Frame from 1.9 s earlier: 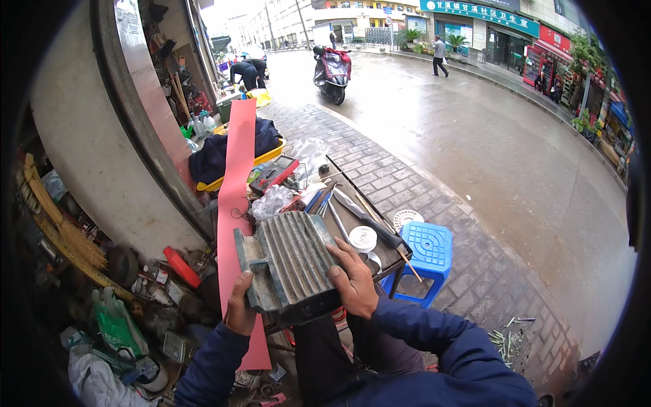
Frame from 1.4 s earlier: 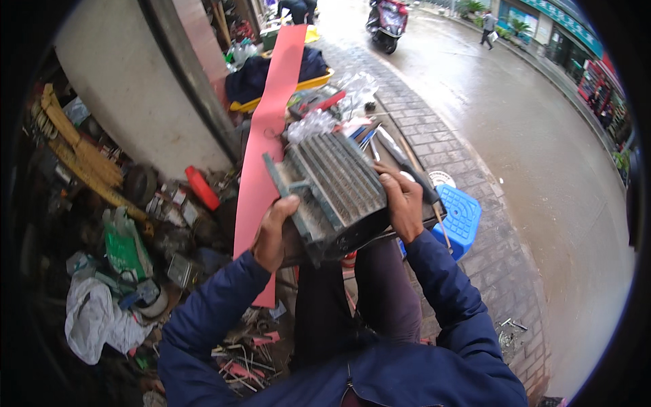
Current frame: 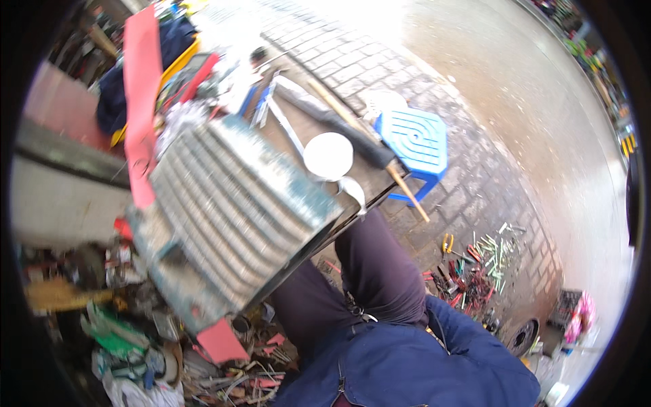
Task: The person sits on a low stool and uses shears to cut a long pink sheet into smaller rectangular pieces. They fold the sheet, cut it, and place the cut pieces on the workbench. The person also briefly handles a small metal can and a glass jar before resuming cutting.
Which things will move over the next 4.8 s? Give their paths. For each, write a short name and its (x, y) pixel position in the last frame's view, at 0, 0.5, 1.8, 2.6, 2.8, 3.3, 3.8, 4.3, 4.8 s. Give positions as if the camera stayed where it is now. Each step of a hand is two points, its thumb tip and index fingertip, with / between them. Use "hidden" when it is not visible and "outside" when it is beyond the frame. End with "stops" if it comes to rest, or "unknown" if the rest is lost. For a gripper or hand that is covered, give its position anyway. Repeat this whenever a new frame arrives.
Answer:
long pink sheet: (140, 163) (140, 163) (140, 224) (161, 236) (160, 260) (183, 305) (212, 318) (237, 288) (251, 291)
left hand: (299, 346)/(305, 349) (276, 275)/(279, 276) (215, 330)/(211, 325) (221, 319)/(213, 315) (221, 327)/(214, 320) (237, 372)/(232, 362) (218, 335)/(216, 323) (273, 329)/(266, 317) (301, 341)/(294, 324)
right hand: (399, 284)/(399, 288) (388, 276)/(391, 280) (240, 335)/(219, 332) (242, 330)/(232, 325) (243, 380)/(235, 375) (247, 369)/(234, 368) (263, 378)/(253, 366) (269, 324)/(267, 302) (263, 314)/(274, 305)

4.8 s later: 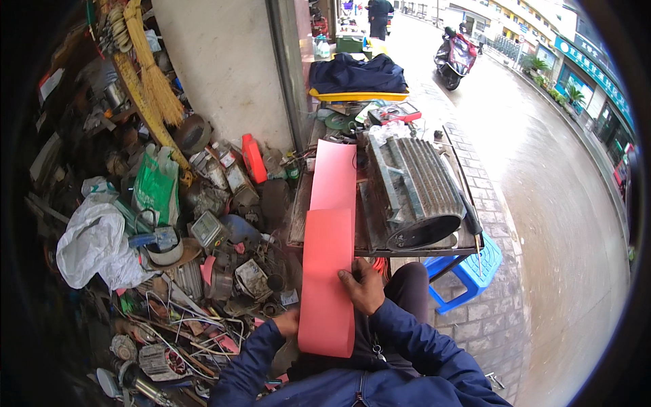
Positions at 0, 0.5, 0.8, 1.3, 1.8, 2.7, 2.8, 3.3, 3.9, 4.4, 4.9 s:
long pink sheet: (330, 259) (331, 272) (327, 275) (318, 244) (305, 251) (313, 262) (312, 259) (316, 253) (315, 254) (300, 257) (307, 254)
left hand: (313, 329)/(318, 314) (312, 323)/(321, 318) (289, 261)/(305, 255) (300, 247)/(304, 233) (293, 223)/(296, 210) (304, 227)/(305, 223) (303, 225)/(304, 222) (305, 222)/(306, 219) (304, 224)/(303, 217) (280, 232)/(286, 221) (289, 224)/(300, 220)
right hand: (340, 273)/(350, 274) (342, 261)/(348, 263) (343, 274)/(348, 274) (333, 224)/(328, 212) (325, 219)/(316, 214) (337, 221)/(334, 220) (337, 220)/(333, 220) (343, 213)/(336, 220) (341, 215)/(334, 216) (310, 222)/(309, 224) (320, 217)/(317, 218)

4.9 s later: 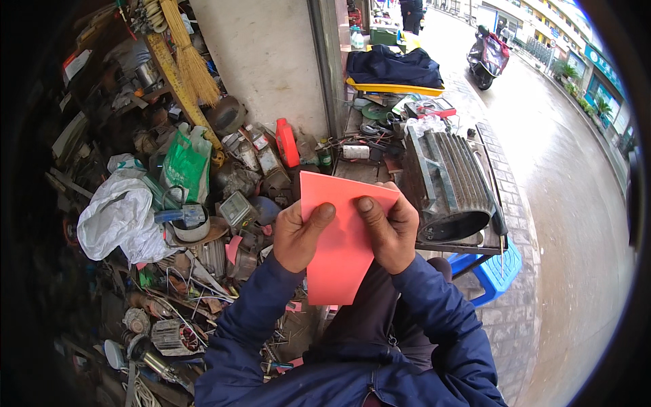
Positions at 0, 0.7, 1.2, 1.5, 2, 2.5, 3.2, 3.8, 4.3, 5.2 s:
long pink sheet: (344, 236) (343, 237) (343, 240) (342, 223) (326, 213) (300, 241) (339, 291) (353, 292) (351, 277) (327, 278)
left hand: (328, 206)/(338, 203) (334, 206)/(339, 206) (331, 207)/(333, 201) (324, 251)/(328, 240) (297, 320)/(299, 313) (298, 338)/(299, 330) (340, 315)/(342, 301) (340, 307)/(342, 295) (329, 293)/(334, 311) (294, 275)/(298, 301)
right hand: (362, 201)/(357, 201) (366, 198)/(360, 199) (362, 198)/(355, 199) (380, 176)/(368, 168) (370, 117)/(359, 115) (330, 140)/(317, 150) (337, 325)/(328, 308) (355, 315)/(342, 309) (343, 300)/(331, 293) (358, 300)/(360, 264)

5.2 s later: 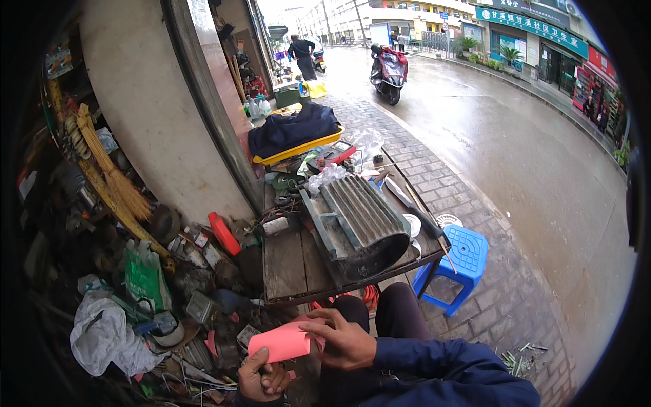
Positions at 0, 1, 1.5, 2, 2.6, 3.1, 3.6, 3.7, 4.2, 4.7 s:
long pink sheet: (282, 342) (263, 350) (299, 310) (297, 317) (305, 331) (313, 331) (293, 323) (283, 320) (297, 308) (293, 324)
left hand: (256, 349)/(266, 368) (261, 341)/(271, 329) (288, 328)/(293, 319) (290, 316)/(291, 309) (303, 322)/(302, 312) (305, 319)/(309, 311) (278, 310)/(278, 301) (261, 307)/(262, 297) (307, 335)/(316, 331) (327, 365)/(332, 368)
right hand: (319, 351)/(303, 322) (305, 366)/(300, 364) (332, 317)/(331, 323) (331, 321)/(335, 312) (306, 296)/(304, 283) (309, 294)/(310, 287) (311, 329)/(309, 319) (318, 343)/(315, 337) (326, 333)/(319, 325) (331, 364)/(329, 364)

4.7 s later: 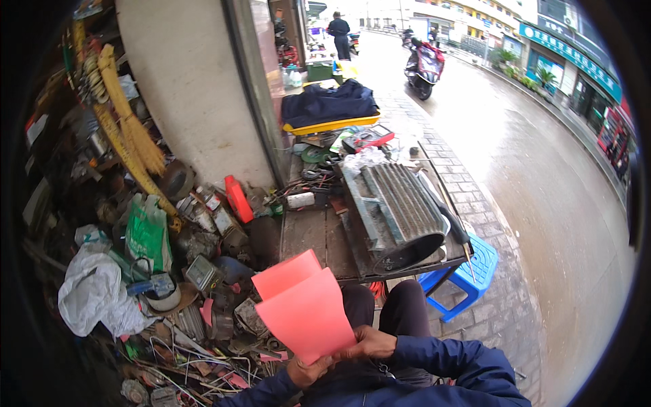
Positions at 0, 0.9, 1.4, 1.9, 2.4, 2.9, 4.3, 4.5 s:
long pink sheet: (303, 308) (284, 262) (302, 241) stops
large knife with black handle: (445, 209) (445, 209) (445, 209) (445, 209) (445, 209) (456, 199) (363, 287) (354, 286)
left hand: (331, 356)/(335, 359) (310, 320)/(309, 324) (280, 258)/(280, 254) (308, 264)/(318, 249) stops
right hand: (337, 356)/(333, 354) (323, 312)/(321, 319) (309, 276)/(314, 284) (317, 279)/(319, 287) (465, 224)/(470, 220) (459, 210)/(462, 212) (379, 291)/(389, 304) (365, 291)/(375, 297)

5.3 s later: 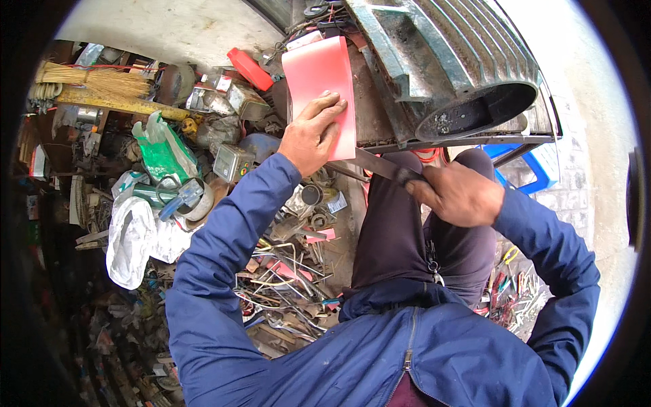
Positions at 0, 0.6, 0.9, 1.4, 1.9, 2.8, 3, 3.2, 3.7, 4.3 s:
long pink sheet: (321, 97) (320, 99) (319, 100) (314, 100) (251, 104) (249, 202) (266, 101) (307, 71) (318, 78) (324, 88)
large knife with black handle: (392, 171) (363, 177) (389, 193) (436, 225) (409, 132) (315, 148) (327, 79) (321, 69) (313, 85) (358, 149)
left hand: (332, 125)/(344, 104) (328, 128)/(341, 100) (323, 131)/(341, 100) (333, 175)/(334, 108) (181, 133)/(201, 118) (167, 156)/(196, 120) (201, 86)/(228, 65) (247, 93)/(273, 91) (311, 116)/(308, 91) (327, 122)/(336, 98)
right hand: (410, 188)/(425, 189) (382, 190)/(406, 201) (357, 256)/(371, 247) (462, 269)/(476, 258) (417, 224)/(430, 207) (304, 223)/(308, 212) (310, 167)/(316, 151) (322, 125)/(333, 111) (331, 127)/(339, 119) (387, 208)/(399, 180)

